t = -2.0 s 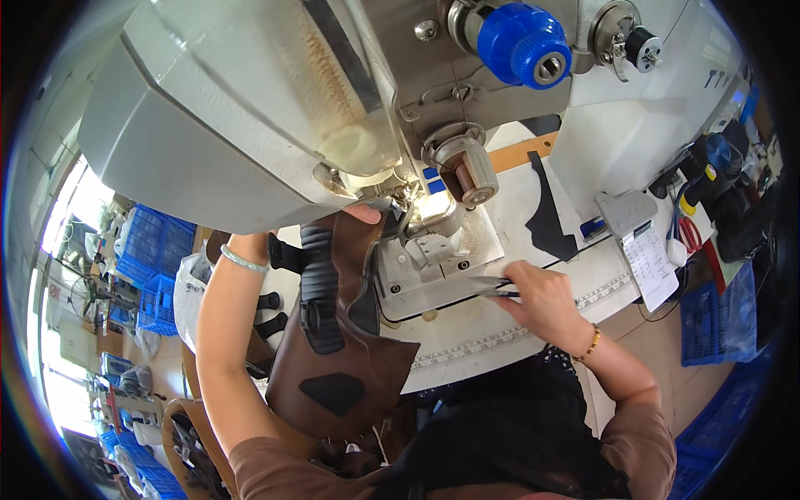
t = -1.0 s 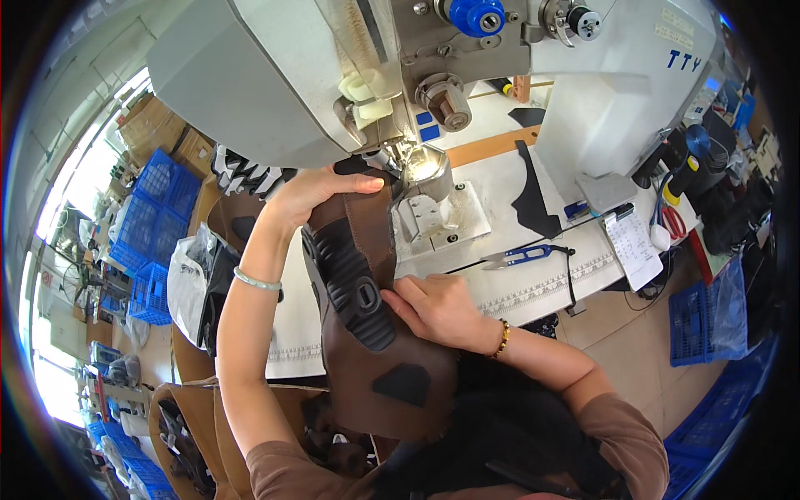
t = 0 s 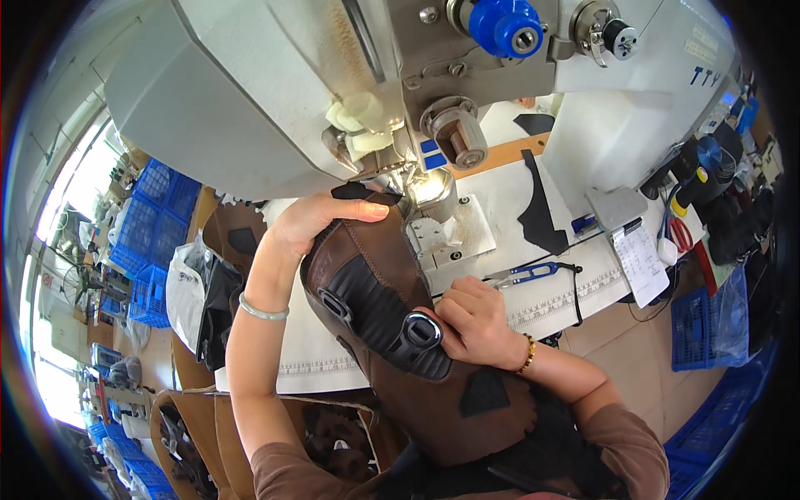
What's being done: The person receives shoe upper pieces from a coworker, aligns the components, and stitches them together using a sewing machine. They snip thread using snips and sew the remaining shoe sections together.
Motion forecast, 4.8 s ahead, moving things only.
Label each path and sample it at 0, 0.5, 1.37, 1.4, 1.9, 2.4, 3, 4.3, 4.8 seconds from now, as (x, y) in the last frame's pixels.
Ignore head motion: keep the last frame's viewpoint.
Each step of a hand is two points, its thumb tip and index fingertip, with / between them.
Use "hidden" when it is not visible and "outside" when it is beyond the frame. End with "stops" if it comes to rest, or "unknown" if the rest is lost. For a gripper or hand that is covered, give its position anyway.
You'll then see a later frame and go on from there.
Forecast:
brown leather boot upper with black ribbed panel: (410, 332) (408, 323) (424, 315) (434, 314) (471, 288) (471, 279) (448, 283) (406, 304) (401, 296)
left hand: (382, 211)/(382, 194) (368, 202)/(374, 192) (378, 209)/(379, 188) (380, 211)/(382, 191) (388, 214)/(393, 210) (380, 203)/(390, 206) (509, 348)/(389, 266) (358, 297)/(317, 242) (344, 273)/(307, 216)
right hand: (421, 313)/(446, 319) (416, 300)/(440, 308) (442, 287)/(460, 286) (448, 283)/(466, 283) (480, 260)/(513, 248) (478, 249)/(506, 236) (459, 250)/(486, 251) (415, 244)/(432, 253) (404, 230)/(425, 237)

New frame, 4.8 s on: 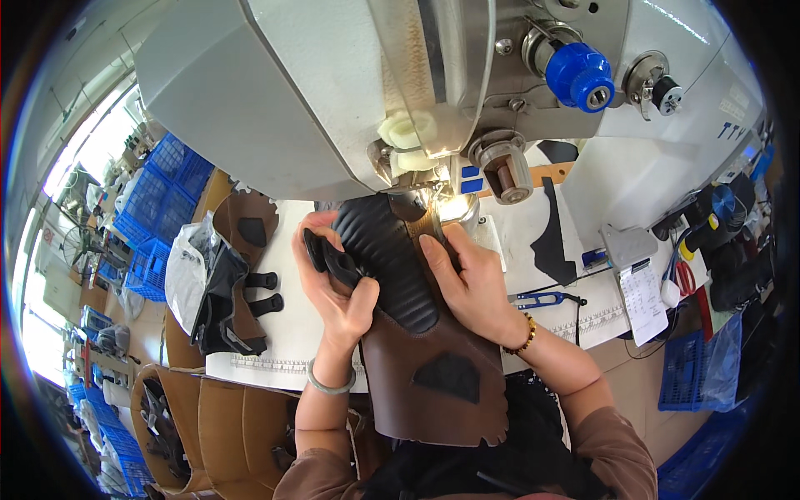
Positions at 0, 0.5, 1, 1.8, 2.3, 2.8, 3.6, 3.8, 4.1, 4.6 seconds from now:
brown leather boot upper with black ribbed panel: (412, 310) (432, 310) (413, 301) (396, 290) (385, 273) (379, 266) (354, 264) (342, 259) (332, 253) (331, 231)
left hand: (359, 280)/(328, 217) (378, 286)/(331, 230) (355, 266)/(315, 208) (335, 220)/(309, 172) (335, 200)/(340, 194) (334, 182)/(336, 164) (443, 310)/(442, 250) (423, 274)/(426, 226) (408, 272)/(432, 224) (394, 245)/(417, 218)
right hand: (425, 245)/(444, 254) (441, 249)/(453, 249) (444, 249)/(451, 251) (447, 255)/(457, 254) (444, 252)/(450, 248) (455, 262)/(464, 275) (445, 246)/(444, 260) (473, 229)/(467, 246) (473, 168)/(455, 182) (481, 173)/(466, 180)

